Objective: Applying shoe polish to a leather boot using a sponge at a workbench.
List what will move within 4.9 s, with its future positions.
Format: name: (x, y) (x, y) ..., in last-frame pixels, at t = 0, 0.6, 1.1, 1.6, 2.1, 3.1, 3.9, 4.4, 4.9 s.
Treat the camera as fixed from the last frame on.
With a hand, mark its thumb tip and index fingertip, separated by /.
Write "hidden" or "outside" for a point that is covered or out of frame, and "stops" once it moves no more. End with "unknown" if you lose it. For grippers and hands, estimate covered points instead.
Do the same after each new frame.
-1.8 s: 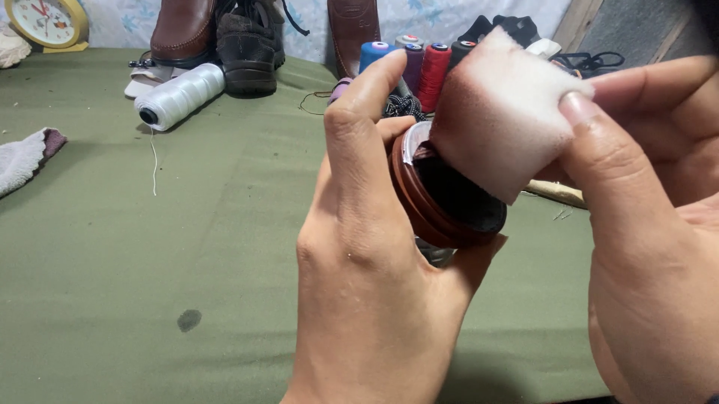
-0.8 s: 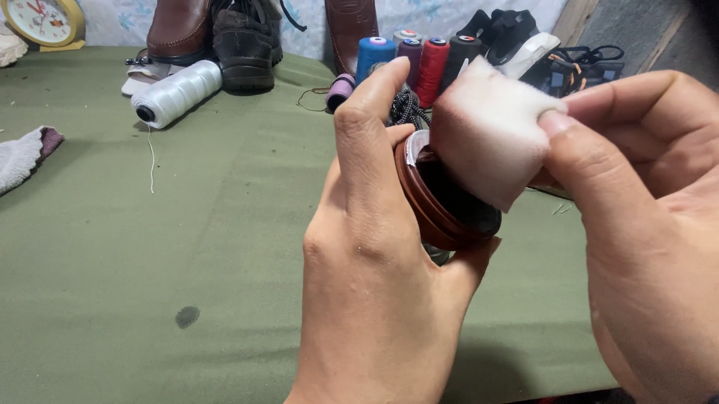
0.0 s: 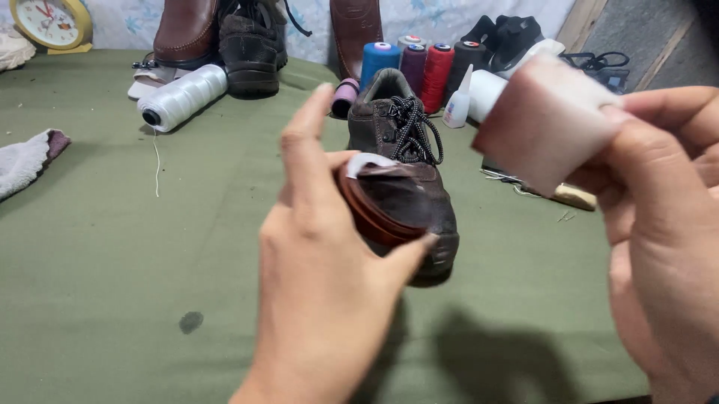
round brown shoe polish tin: (385, 202) (137, 201) stops
white polish-stained sponge: (545, 121) (588, 154) (431, 204) (438, 216) (441, 217) (441, 216) (441, 217) (442, 215) (435, 212)
left hand: (410, 242)/(318, 90) (174, 210)/(63, 161) (439, 274)/(364, 158) (438, 282)/(433, 193) (442, 287)/(427, 194) (441, 283)/(422, 212) (442, 280)/(422, 217) (433, 280)/(430, 219) (431, 275)/(415, 223)
right hand: (614, 125)/(625, 116) (635, 152)/(640, 132) (441, 219)/(426, 191) (456, 243)/(418, 217) (469, 242)/(423, 206) (489, 258)/(429, 200) (482, 250)/(429, 201) (438, 236)/(428, 205) (440, 228)/(427, 212)

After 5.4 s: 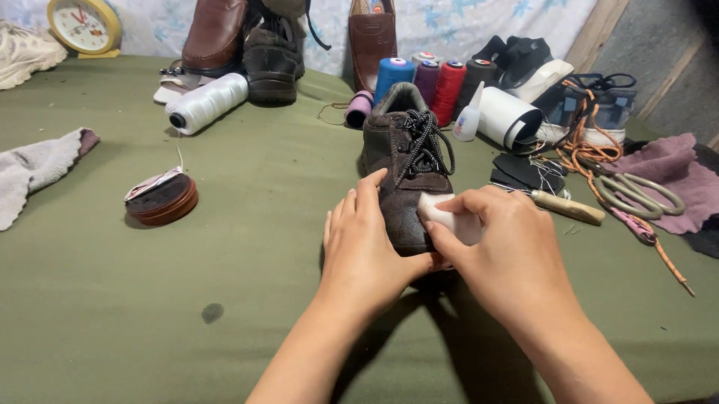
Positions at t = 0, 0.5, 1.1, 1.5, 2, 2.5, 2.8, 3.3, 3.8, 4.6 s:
white polish-stained sponge: (447, 217) (456, 217) (456, 219) (457, 220) (504, 181) (473, 218) (477, 216) (477, 217) (483, 212) (474, 249)
left hand: (442, 255)/(381, 174) (456, 280)/(370, 192) (454, 282)/(371, 197) (455, 282)/(373, 197) (453, 284)/(372, 197) (455, 297)/(356, 209) (455, 299)/(355, 216) (454, 299)/(355, 223) (461, 276)/(372, 212) (446, 226)/(362, 160)
right hand: (434, 227)/(440, 217) (454, 221)/(443, 201) (446, 222)/(439, 207) (440, 224)/(438, 208) (493, 192)/(498, 174) (466, 223)/(465, 213) (467, 219)/(467, 209) (471, 218)/(468, 208) (479, 209)/(463, 217) (481, 230)/(462, 228)

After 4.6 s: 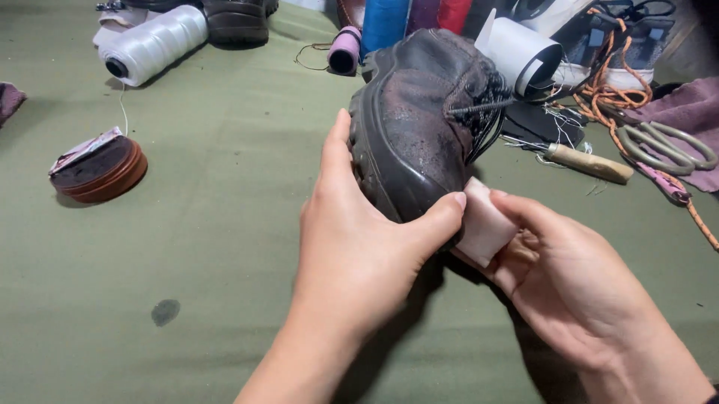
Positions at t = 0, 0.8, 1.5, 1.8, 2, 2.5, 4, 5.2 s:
white polish-stained sponge: (483, 222) (525, 165) (522, 148) (507, 138) (496, 137) (496, 145) (529, 247) (451, 68)
dark brown leather boot with speckled laces: (421, 129) (449, 145) (450, 147) (444, 148) (445, 149) (445, 151) (455, 149) (448, 149)
left hand: (454, 201)/(341, 113) (499, 230)/(382, 144) (497, 237)/(387, 145) (497, 238)/(385, 144) (498, 238)/(386, 145) (497, 240)/(386, 144) (501, 242)/(387, 145) (497, 237)/(385, 147)
right hand: (492, 199)/(468, 197) (527, 176)/(540, 123) (518, 183)/(504, 112) (512, 171)/(496, 100) (504, 170)/(487, 104) (487, 164)/(474, 128) (538, 256)/(505, 247) (449, 63)/(446, 54)

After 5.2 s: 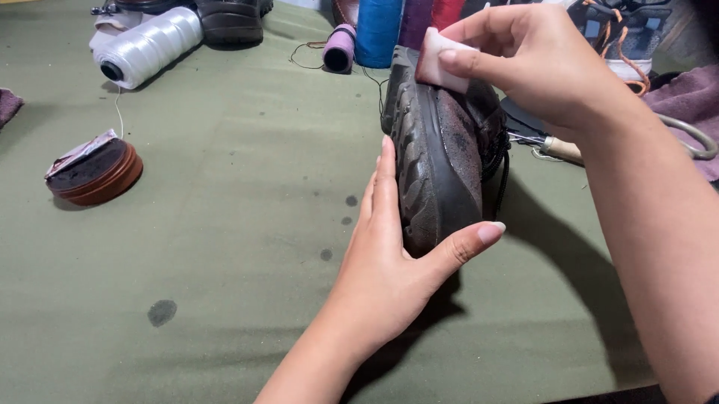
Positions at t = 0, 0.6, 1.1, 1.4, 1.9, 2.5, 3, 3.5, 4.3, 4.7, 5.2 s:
white polish-stained sponge: (445, 62) (466, 110) (503, 177) (508, 201) (588, 124) (486, 161) (504, 190) (510, 227) (403, 129) (421, 176) (458, 174)
dark brown leather boot with speckled laces: (443, 144) (444, 151) (448, 143) (451, 144) (443, 145) (440, 151) (448, 148) (449, 147) (366, 132) (374, 137) (374, 137)
left hand: (490, 230)/(379, 143) (494, 234)/(381, 141) (475, 216)/(388, 145) (464, 207)/(397, 141) (432, 184)/(381, 142) (431, 188)/(384, 142) (438, 191)/(389, 146) (423, 181)/(383, 145) (313, 191)/(377, 170) (188, 163)/(220, 177) (151, 179)/outside
right hand: (442, 57)/(440, 48) (472, 126)/(454, 90) (520, 193)/(497, 163) (527, 220)/(500, 193) (598, 150)/(583, 86) (477, 156)/(463, 153) (490, 193)/(478, 180) (505, 230)/(486, 213) (387, 119)/(387, 115) (417, 183)/(442, 138) (490, 168)/(492, 156)

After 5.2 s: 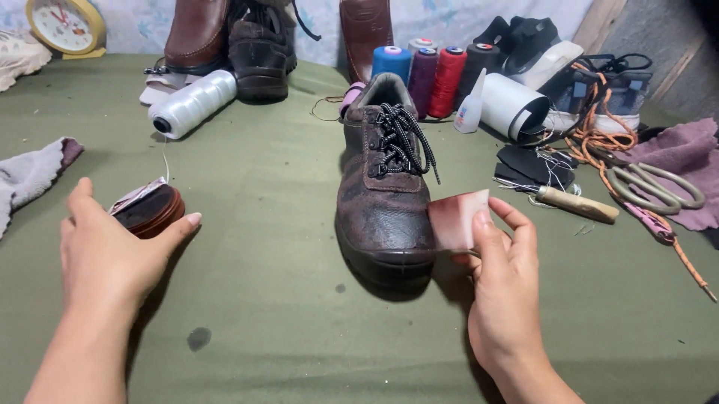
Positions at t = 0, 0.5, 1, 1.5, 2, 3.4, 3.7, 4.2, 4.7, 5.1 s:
round brown shoe polish tin: (148, 210) (145, 209) (216, 153) (374, 184) (370, 210) (351, 197) (350, 215) (348, 207) (409, 218) (411, 210)
white polish-stained sponge: (458, 220) (466, 218) (503, 176) (433, 182) (417, 216) (399, 183) (384, 196) (401, 177) (455, 157) (448, 167)
left hand: (194, 219)/(74, 184) (176, 215)/(72, 187) (267, 173)/(135, 99) (426, 204)/(314, 73) (398, 232)/(336, 104) (395, 233)/(296, 109) (382, 249)/(305, 133) (375, 239)/(288, 108) (440, 235)/(343, 111) (463, 220)/(360, 104)
right hand: (486, 217)/(488, 204) (487, 217)/(503, 202) (521, 174)/(528, 158) (426, 171)/(431, 167) (404, 223)/(398, 222) (396, 183)/(405, 181) (393, 188)/(405, 193) (410, 173)/(422, 186) (439, 184)/(449, 201) (454, 180)/(467, 194)

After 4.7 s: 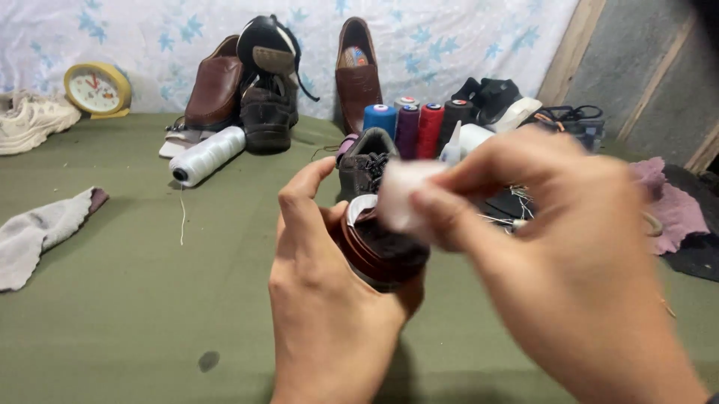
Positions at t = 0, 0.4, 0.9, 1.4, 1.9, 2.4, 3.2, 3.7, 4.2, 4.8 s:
round brown shoe polish tin: (382, 245) (382, 238) (272, 215) (179, 227) (183, 234) stops
white polish-stained sponge: (411, 198) (410, 205) (506, 189) (502, 243) (471, 241) (480, 244) (497, 241) (522, 238) (543, 202) (508, 249)
dark brown leather boot with speckled laces: (368, 168) (368, 168) (368, 168) (368, 168) (366, 215) (363, 210) (378, 229) (399, 236) (405, 240) (355, 221)
left hand: (407, 258)/(329, 168) (424, 245)/(342, 162) (307, 236)/(223, 176) (215, 240)/(119, 193) (434, 272)/(335, 227) (405, 264)/(321, 226) (417, 258)/(358, 242) (474, 308)/(369, 228) (469, 310)/(376, 232) (384, 252)/(360, 223)
right hand: (401, 217)/(410, 231) (415, 214)/(426, 226) (534, 182)/(528, 178) (527, 243)/(503, 247) (494, 250)/(475, 249) (504, 247)/(454, 244) (512, 226)/(458, 228) (548, 232)/(500, 229) (555, 206)/(550, 199) (528, 230)/(494, 237)

